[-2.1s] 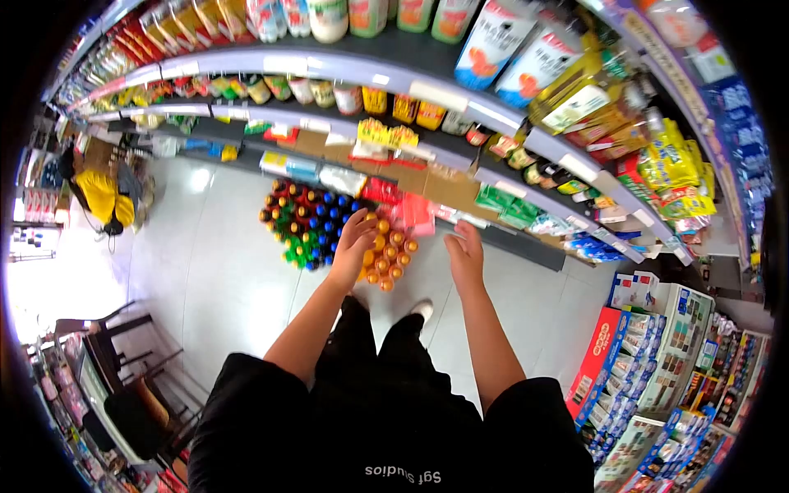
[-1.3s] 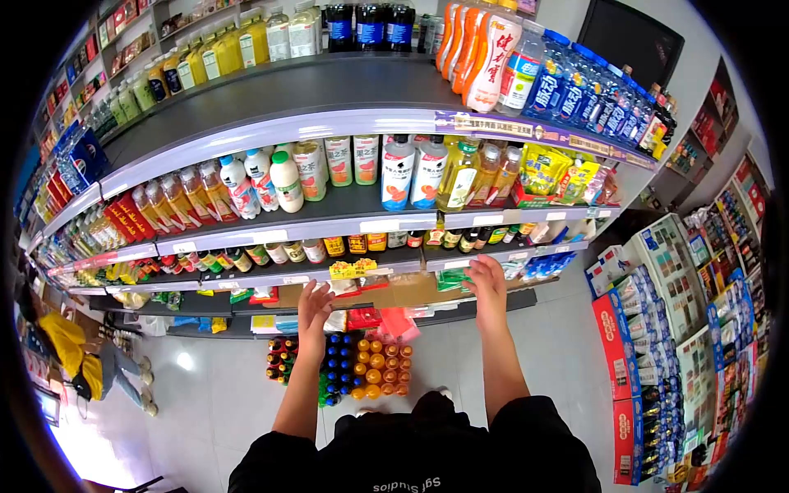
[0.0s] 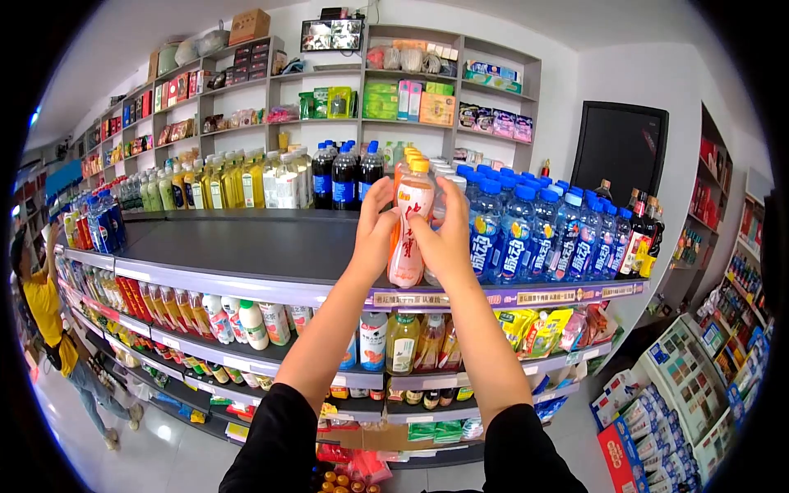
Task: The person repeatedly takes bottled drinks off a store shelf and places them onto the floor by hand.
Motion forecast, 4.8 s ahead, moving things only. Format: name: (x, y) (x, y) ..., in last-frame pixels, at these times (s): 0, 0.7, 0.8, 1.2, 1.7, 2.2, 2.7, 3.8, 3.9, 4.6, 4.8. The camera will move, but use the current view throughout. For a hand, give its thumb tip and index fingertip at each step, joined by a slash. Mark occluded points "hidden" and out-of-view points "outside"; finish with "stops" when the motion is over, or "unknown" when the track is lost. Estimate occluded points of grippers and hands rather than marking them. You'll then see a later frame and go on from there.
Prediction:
orange drink bottle with yellow cap: (411, 226) (411, 219) (411, 219) (418, 215) (397, 258) (345, 416) outside outside outside outside outside
left hand: (397, 212)/(387, 178) (396, 192)/(406, 184) (394, 195)/(405, 186) (392, 211)/(409, 202) (339, 256)/(373, 230) (278, 411)/(312, 400) outside outside outside outside outside
right hand: (414, 216)/(442, 179) (410, 213)/(435, 180) (410, 213)/(435, 182) (403, 210)/(415, 196) (361, 263)/(381, 236) (286, 429)/(290, 415) outside outside outside outside outside

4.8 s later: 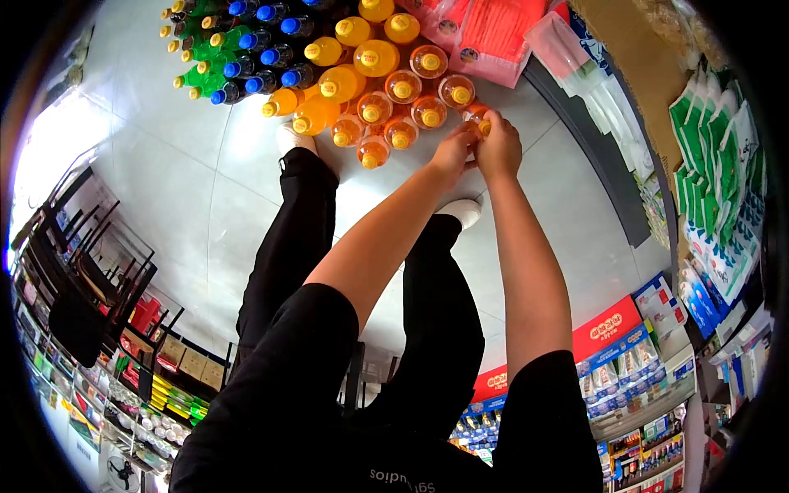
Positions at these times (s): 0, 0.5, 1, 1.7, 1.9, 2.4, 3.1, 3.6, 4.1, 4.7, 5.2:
left hand: (476, 132)/(480, 121) (458, 128)/(462, 116) unknown
right hand: (478, 130)/(488, 118) (490, 142)/(517, 119) unknown

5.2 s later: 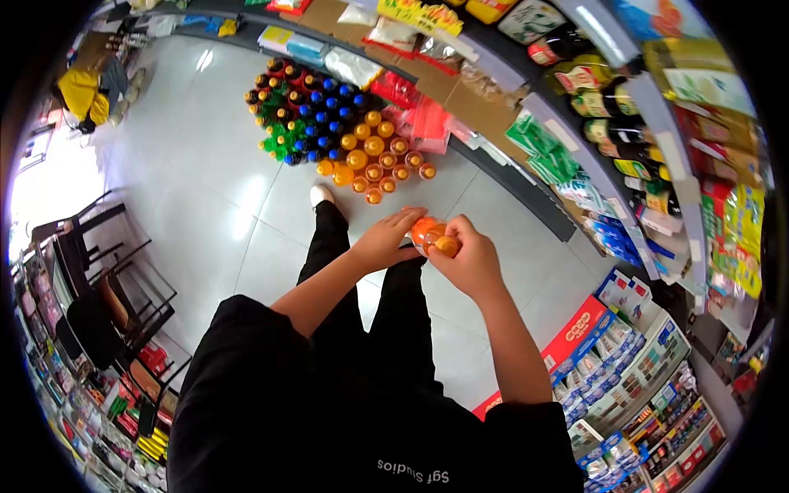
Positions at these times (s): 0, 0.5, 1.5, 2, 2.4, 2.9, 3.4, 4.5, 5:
orange drink bottle with yellow cap: (432, 237) (412, 196) (413, 184) stops
left hand: (421, 253)/(425, 212) (409, 210)/(407, 206) (411, 193)/(410, 185) (407, 187)/(411, 186) (432, 163)/(431, 133) unknown
right hand: (433, 247)/(453, 236) (409, 200)/(420, 196) (410, 185)/(417, 178) (427, 184)/(436, 179) (462, 162)/(467, 147) (718, 206)/(741, 135) unknown

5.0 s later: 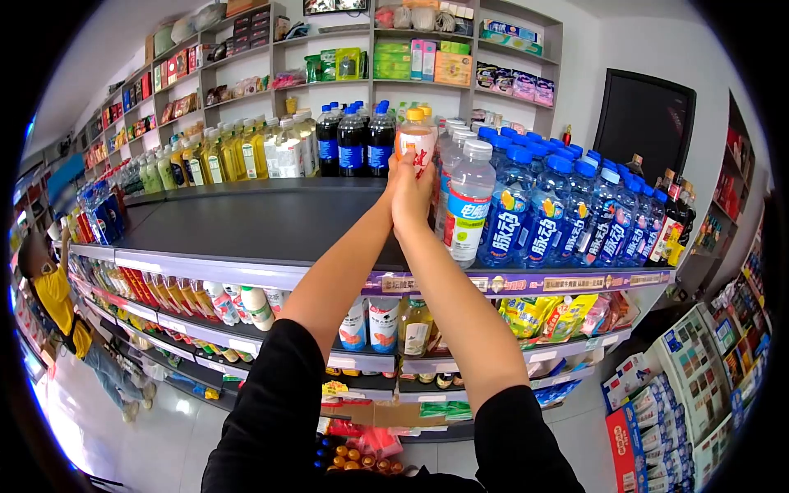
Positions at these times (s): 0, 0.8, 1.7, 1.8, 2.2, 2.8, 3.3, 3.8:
orange drink bottle with yellow cap: (415, 148) (257, 218) (310, 454) (344, 462) (392, 487) outside (387, 491) (388, 491)
left hand: (407, 150)/(423, 152) (214, 201)/(263, 181) (268, 454)/(319, 430) (305, 463)/(350, 442) (377, 486)/(393, 479) outside outside outside
right hand: (410, 153)/(423, 158) (269, 281)/(262, 248) (297, 466)/(301, 441) (332, 471)/(339, 448) (387, 490)/(388, 480) outside/(389, 491) outside/(386, 491) outside/(386, 490)

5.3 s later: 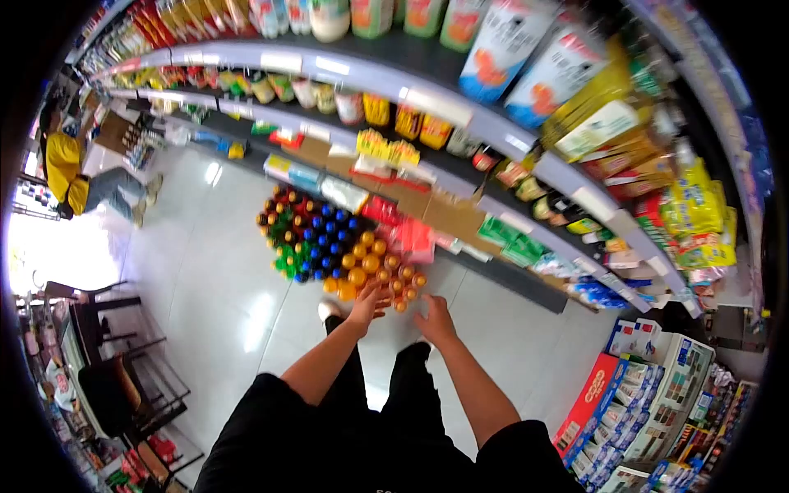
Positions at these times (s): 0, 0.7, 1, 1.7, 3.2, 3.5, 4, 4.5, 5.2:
orange drink bottle with yellow cap: hidden hidden hidden hidden hidden hidden hidden (384, 321) (391, 381)
left hand: (379, 292)/(381, 283) (418, 210)/(419, 78) unknown
right hand: (415, 315)/(424, 294) (559, 259)/(590, 195) unknown

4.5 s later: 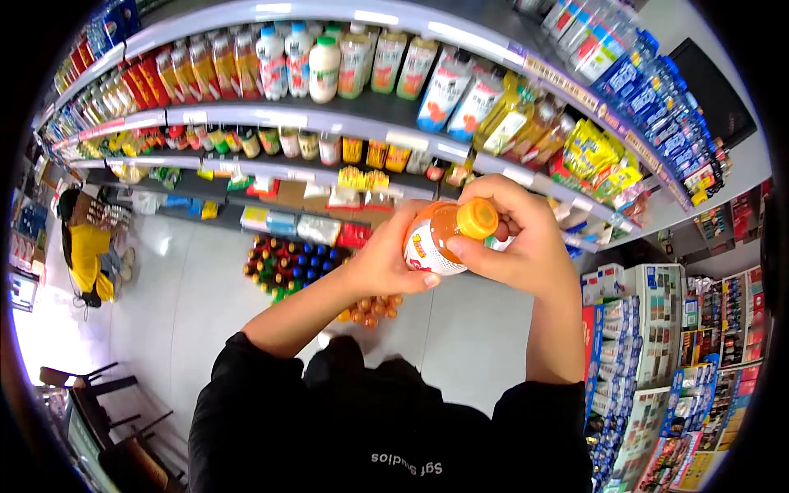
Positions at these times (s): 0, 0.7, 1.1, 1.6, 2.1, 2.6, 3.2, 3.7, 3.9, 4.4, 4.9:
orange drink bottle with yellow cap: (441, 239) (418, 355) (400, 341) (384, 321) stops
left hand: (439, 281)/(438, 205) (413, 371)/(406, 354) (390, 344)/(396, 346) (382, 325)/(387, 327) (381, 326)/(383, 325) (374, 325)/(371, 326) (425, 304)/(415, 282) (522, 353)/(522, 294) (545, 341)/(562, 285) (578, 232)/(591, 168) (571, 114)/(579, 60)
right hand: (455, 240)/(469, 207) (423, 361)/(425, 350) (399, 345)/(403, 339) (385, 328)/(387, 320) (384, 328)/(385, 319) (389, 336)/(394, 324) (448, 312)/(454, 294) (566, 336)/(581, 302) (582, 336)/(600, 300) (616, 250)/(638, 212) (631, 150)/(651, 120)

